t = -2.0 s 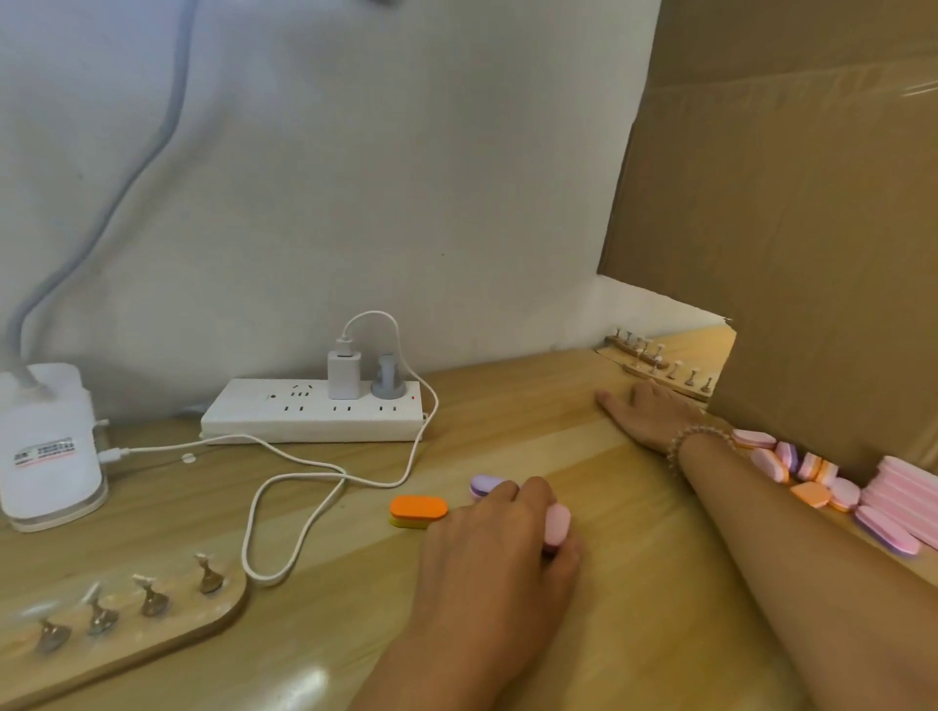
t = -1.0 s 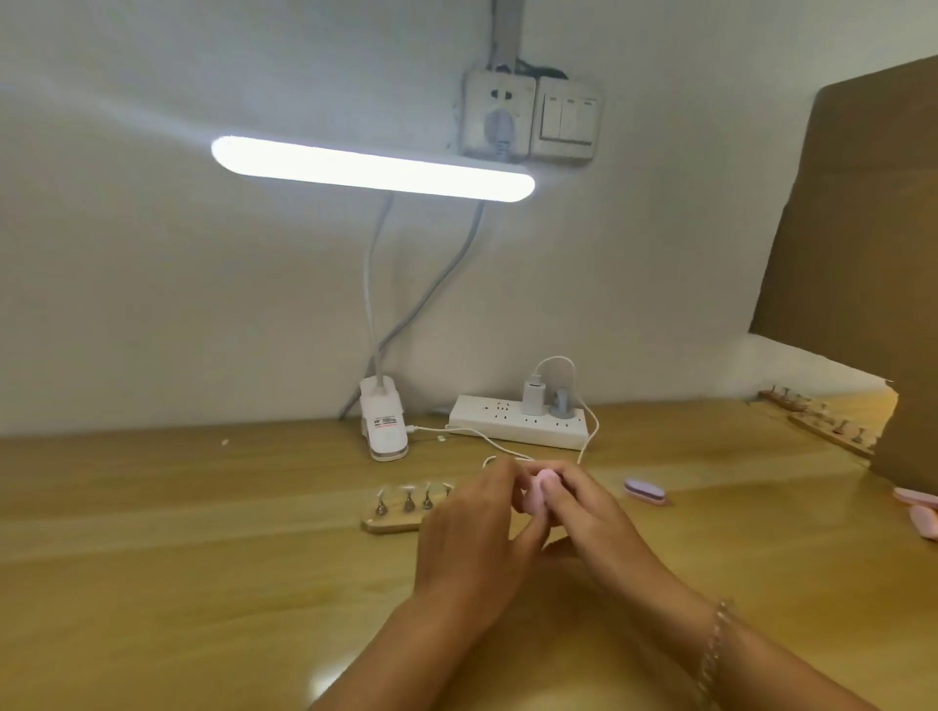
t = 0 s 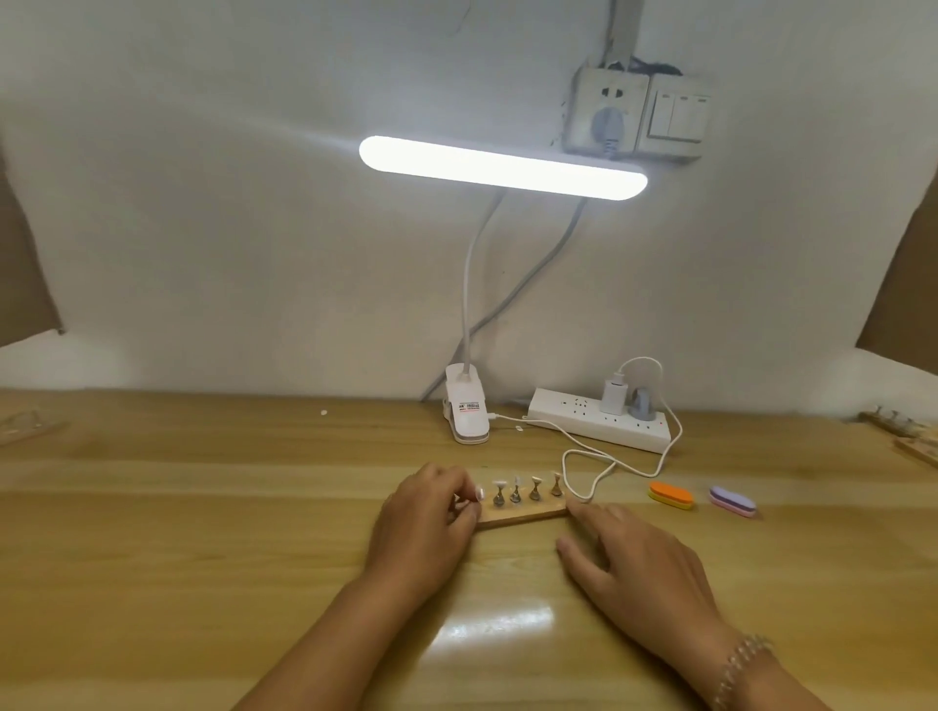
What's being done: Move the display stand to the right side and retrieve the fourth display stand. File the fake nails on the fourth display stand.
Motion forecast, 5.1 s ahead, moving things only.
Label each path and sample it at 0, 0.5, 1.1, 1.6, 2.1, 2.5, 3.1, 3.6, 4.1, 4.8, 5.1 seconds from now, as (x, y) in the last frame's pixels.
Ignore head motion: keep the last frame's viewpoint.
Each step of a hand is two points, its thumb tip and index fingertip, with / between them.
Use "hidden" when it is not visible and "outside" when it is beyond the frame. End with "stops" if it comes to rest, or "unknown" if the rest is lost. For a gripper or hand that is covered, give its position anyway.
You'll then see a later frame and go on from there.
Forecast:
pink and purple nail buffer: (601, 514) (581, 530) (535, 558) (543, 544) (544, 537) (518, 565) (535, 547) (530, 562) (527, 558) (539, 540) (535, 548)
metal holder with large fake nail: (478, 497) (516, 542) hidden hidden (511, 532) (515, 535) hidden hidden hidden hidden hidden
left hand: (478, 501)/(480, 507) (512, 540)/(527, 552) (514, 552)/(533, 558) (517, 554)/(535, 562) (510, 536)/(520, 546) (509, 540)/(524, 554) (519, 552)/(539, 554) (521, 563)/(544, 558) (523, 561)/(541, 557) stops
right hand: (557, 532)/(559, 481) (567, 565)/(547, 485) (514, 593)/(523, 539) (519, 577)/(540, 533) (533, 566)/(533, 511) (510, 612)/(520, 558) (516, 577)/(547, 552) (513, 583)/(544, 562) (515, 580)/(534, 554) (523, 559)/(549, 545) (518, 568)/(544, 547)

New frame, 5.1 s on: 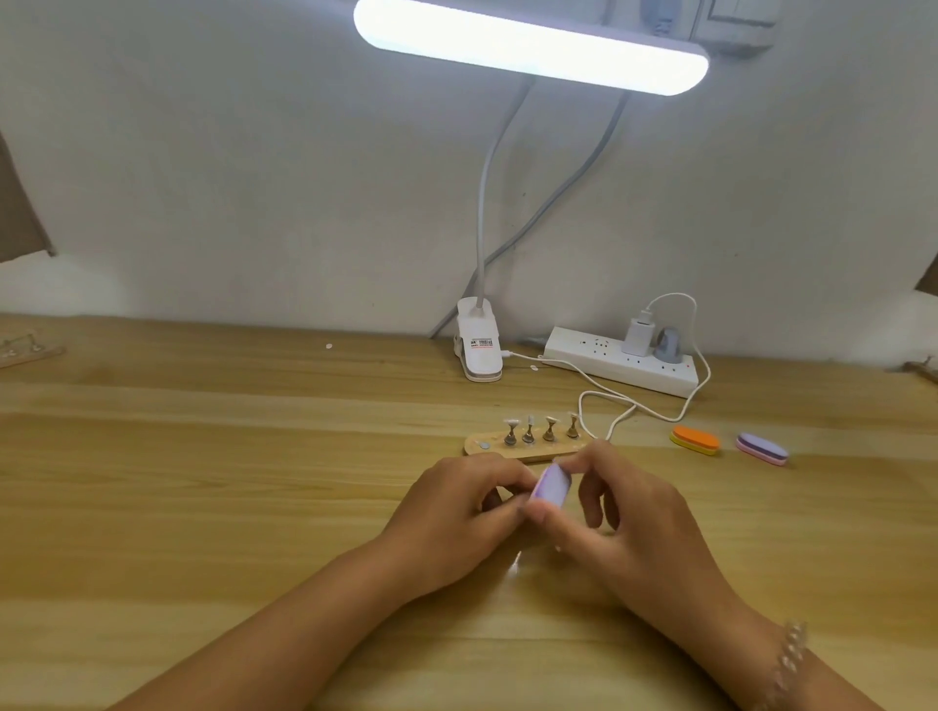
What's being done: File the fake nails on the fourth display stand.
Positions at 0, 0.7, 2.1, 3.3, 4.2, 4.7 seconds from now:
pink and purple nail buffer: (550, 488) (560, 472) (555, 471) (539, 492) (559, 477) (560, 469)
left hand: (537, 500)/(549, 500) (540, 498)/(552, 494) (524, 470)/(540, 482) (524, 481)/(545, 496) (527, 477)/(548, 496) (542, 489)/(558, 498)
right hand: (530, 508)/(559, 487) (553, 489)/(565, 475) (540, 499)/(557, 464) (521, 521)/(544, 482) (532, 512)/(568, 484) (545, 489)/(565, 469)

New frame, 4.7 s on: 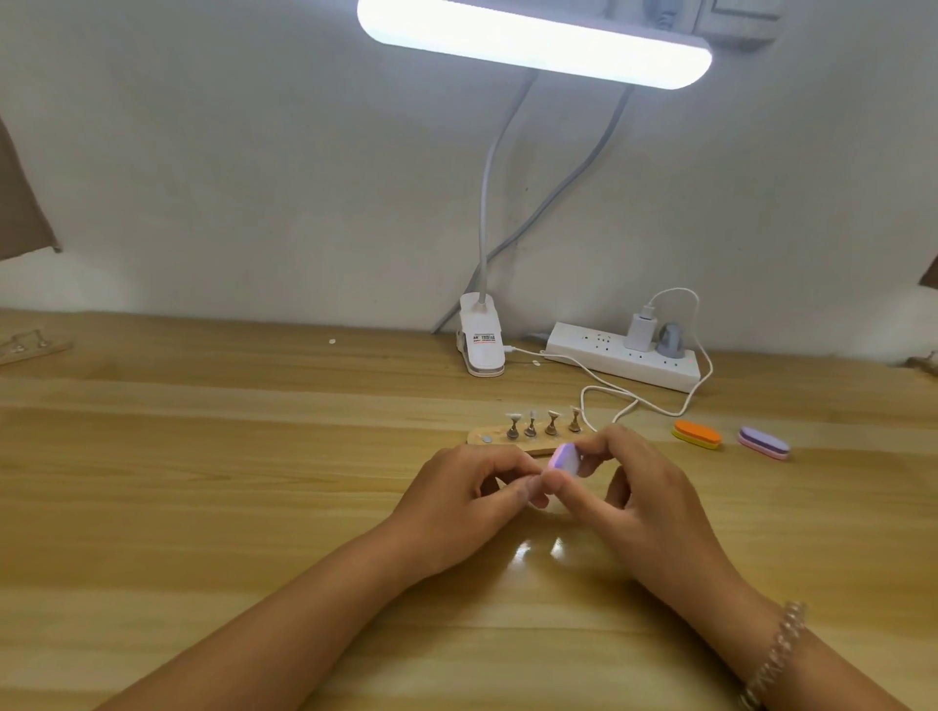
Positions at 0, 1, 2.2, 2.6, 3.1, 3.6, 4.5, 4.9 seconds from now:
pink and purple nail buffer: (563, 462) (550, 470) (538, 488) (555, 457) (552, 439) (557, 462) stops
left hand: (545, 481)/(561, 491) (535, 482)/(541, 485) (533, 484)/(545, 486) (540, 486)/(549, 491) (529, 471)/(542, 484) stops
right hand: (547, 481)/(568, 462) (534, 489)/(555, 475) (521, 514)/(542, 477) (533, 491)/(552, 462) (535, 492)/(557, 482) (546, 513)/(546, 482) (541, 514)/(552, 447) (534, 504)/(553, 456)

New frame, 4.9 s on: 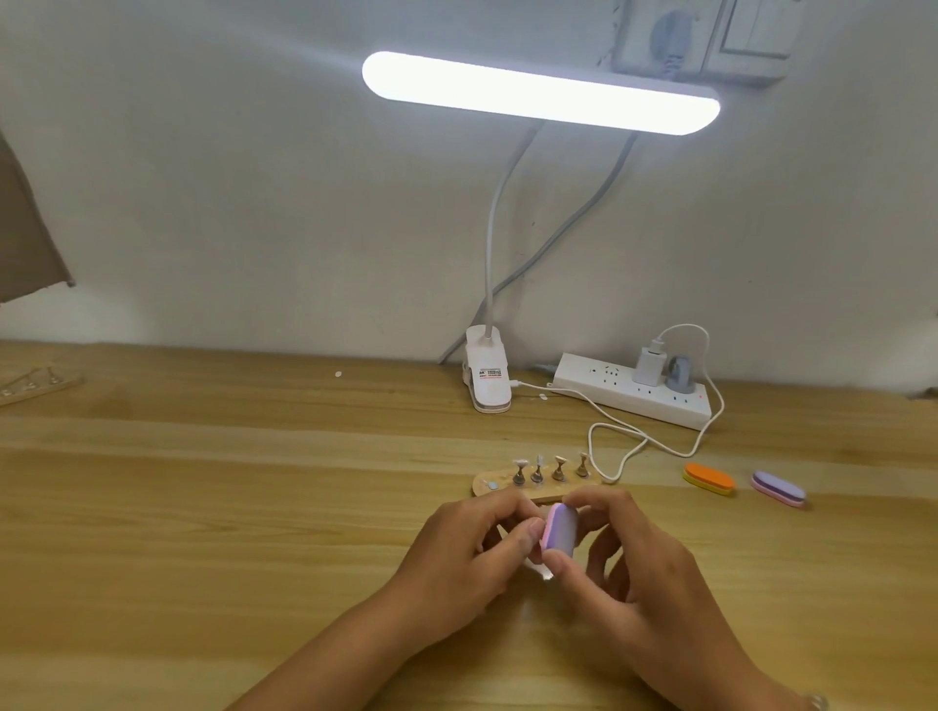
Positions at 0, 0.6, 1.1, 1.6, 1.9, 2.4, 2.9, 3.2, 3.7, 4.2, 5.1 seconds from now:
pink and purple nail buffer: (560, 531) (562, 525) (568, 521) (554, 542) (564, 526) (588, 546) (576, 573) stops
metal holder with large fake nail: hidden hidden hidden (537, 515) (533, 511) (527, 503) (550, 533) (550, 538) (546, 542) (545, 557) (535, 522)
left hand: (535, 521)/(543, 540) (543, 525)/(555, 547) (552, 535)/(563, 559) (536, 515)/(546, 534) (555, 541)/(563, 559) (518, 497)/(534, 512) (545, 526)/(557, 532) (545, 537)/(562, 542) (544, 550)/(553, 543) (545, 549)/(551, 519) (531, 529)/(546, 516)
right hand: (540, 568)/(560, 517) (551, 556)/(552, 513) (556, 552)/(563, 510) (546, 581)/(554, 537) (557, 547)/(555, 514) (575, 554)/(575, 531) (556, 545)/(556, 539) (553, 545)/(560, 539) (551, 555)/(552, 544) (553, 564)/(552, 555) (565, 570)/(562, 539)

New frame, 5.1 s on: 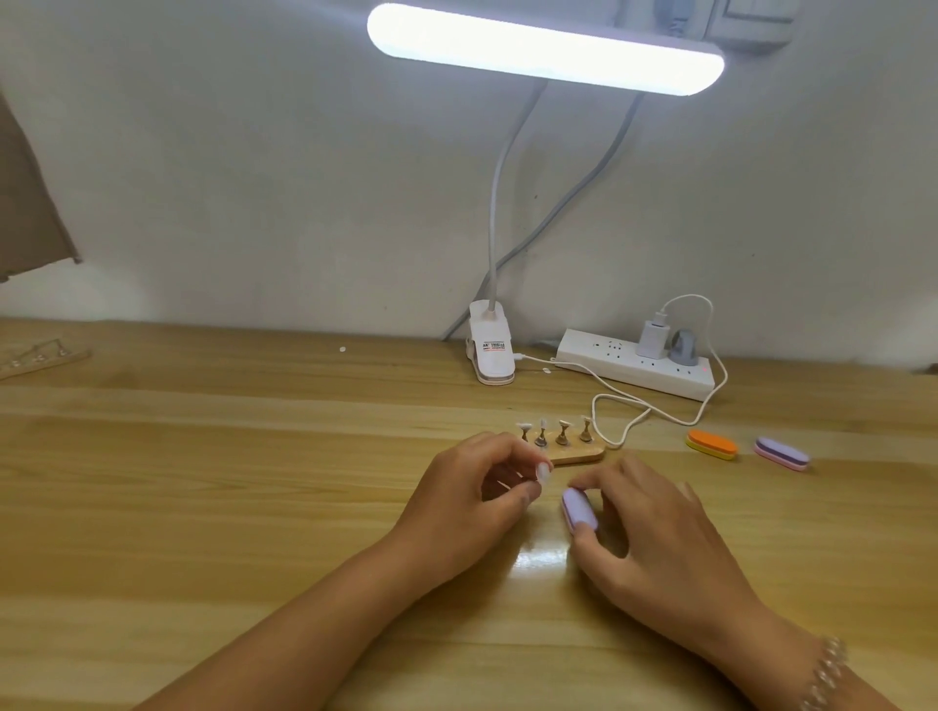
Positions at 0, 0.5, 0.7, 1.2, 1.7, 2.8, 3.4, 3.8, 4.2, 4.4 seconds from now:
pink and purple nail buffer: (579, 512) (556, 485) (554, 496) (627, 445) (601, 468) (588, 488) (579, 494) (568, 508) (556, 498) (555, 488)
wooden nail display stand: (542, 450) (542, 450) (542, 450) (542, 450) (542, 453) (522, 478) (514, 475) (508, 460) stops
metal holder with large fake nail: (539, 475) (533, 466) (531, 462) (525, 453) (494, 444) (468, 461) (464, 450) (460, 441) stops
metal holder with small fake nail: (525, 432) (525, 432) (525, 432) (525, 432) (525, 432) (525, 432) (492, 456) (539, 525) (525, 489) (531, 492)
left hand: (536, 486)/(550, 472) (544, 493)/(559, 483) (544, 500)/(561, 492) (526, 464)/(533, 465) (499, 447)/(503, 447) (503, 473)/(492, 457) (486, 463)/(487, 453) (553, 537)/(541, 525) (521, 505)/(533, 502) (527, 504)/(542, 506)
right hand: (569, 524)/(566, 495) (551, 521)/(553, 469) (549, 529)/(548, 482) (612, 459)/(628, 451) (593, 473)/(605, 459) (578, 513)/(596, 490) (572, 520)/(586, 493) (564, 538)/(567, 496) (550, 536)/(553, 483) (550, 526)/(551, 479)

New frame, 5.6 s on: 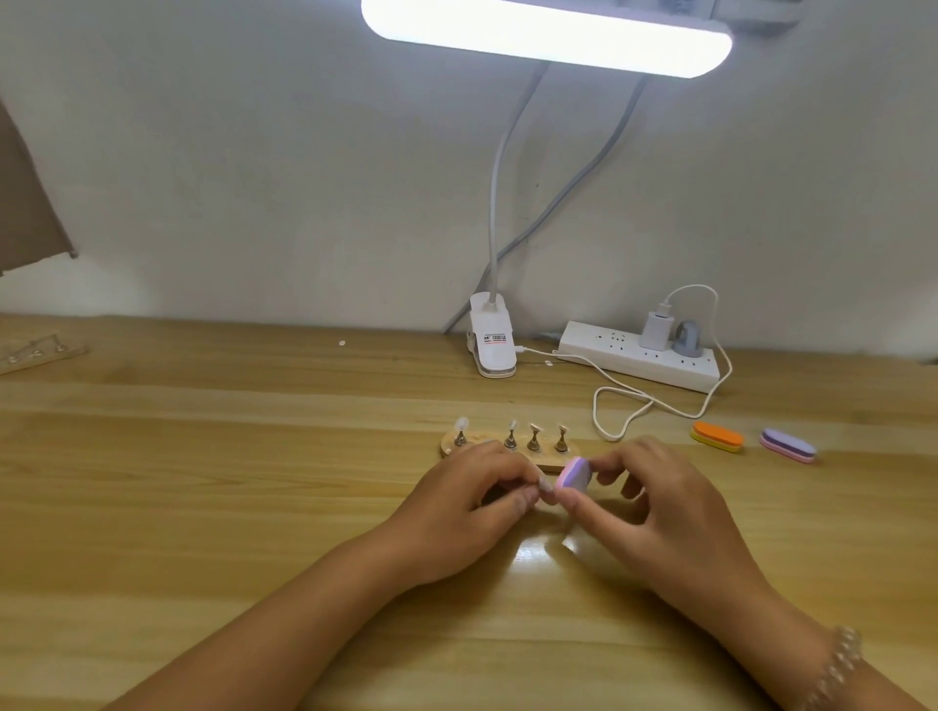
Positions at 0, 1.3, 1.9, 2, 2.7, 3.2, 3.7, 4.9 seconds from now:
pink and purple nail buffer: (573, 476) (550, 499) (555, 498) (548, 514) (553, 501) (552, 509) (560, 492) (571, 490)
left hand: (536, 490)/(556, 496) (537, 501)/(559, 494) (541, 506)/(565, 487) (545, 507)/(562, 490) (547, 509)/(556, 497) (543, 507)/(554, 497) (542, 505)/(560, 499) (542, 499)/(551, 495)
right hand: (560, 503)/(584, 484) (540, 534)/(557, 499) (543, 529)/(571, 506) (538, 544)/(567, 516) (539, 535)/(572, 503) (537, 543)/(570, 513) (549, 522)/(567, 500) (557, 522)/(581, 497)

